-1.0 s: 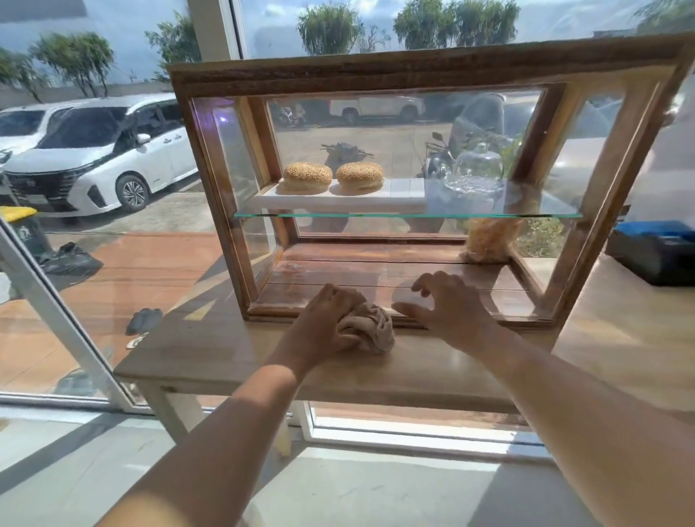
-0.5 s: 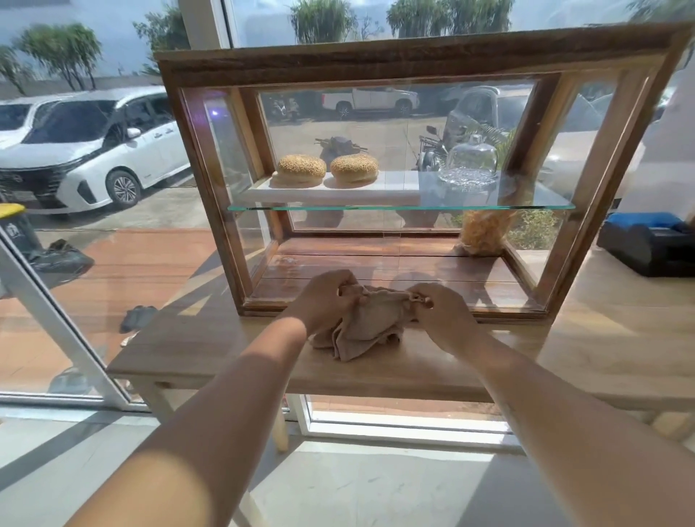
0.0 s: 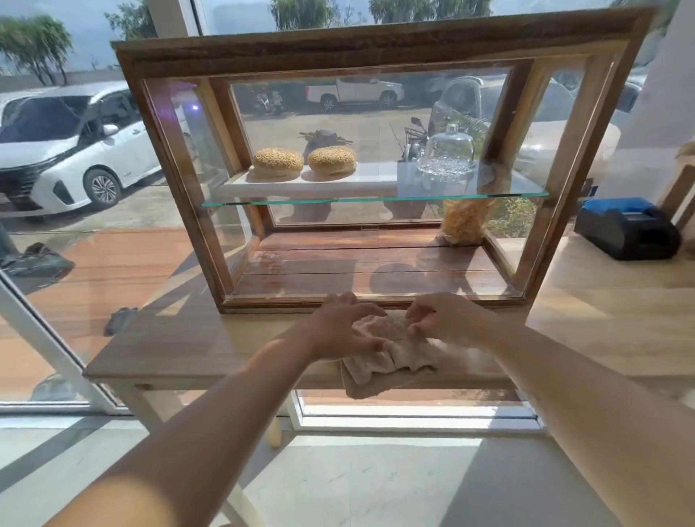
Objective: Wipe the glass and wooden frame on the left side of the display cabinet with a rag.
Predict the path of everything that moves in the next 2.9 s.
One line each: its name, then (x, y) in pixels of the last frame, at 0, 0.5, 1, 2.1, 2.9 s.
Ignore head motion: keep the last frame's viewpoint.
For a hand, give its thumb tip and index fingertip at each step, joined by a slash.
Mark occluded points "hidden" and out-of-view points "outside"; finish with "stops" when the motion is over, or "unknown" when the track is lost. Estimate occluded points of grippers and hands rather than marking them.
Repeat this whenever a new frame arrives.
beige cloth rag: (389, 352) (384, 349) (371, 353) (604, 332) (608, 334)
left hand: (390, 342)/(384, 322) (370, 364)/(360, 308) (336, 345)/(335, 322) (457, 349)/(451, 326) (443, 342)/(437, 318)
right hand: (407, 329)/(405, 321) (406, 361)/(409, 316) (376, 345)/(369, 319) (554, 316)/(567, 299) (547, 309)/(566, 302)

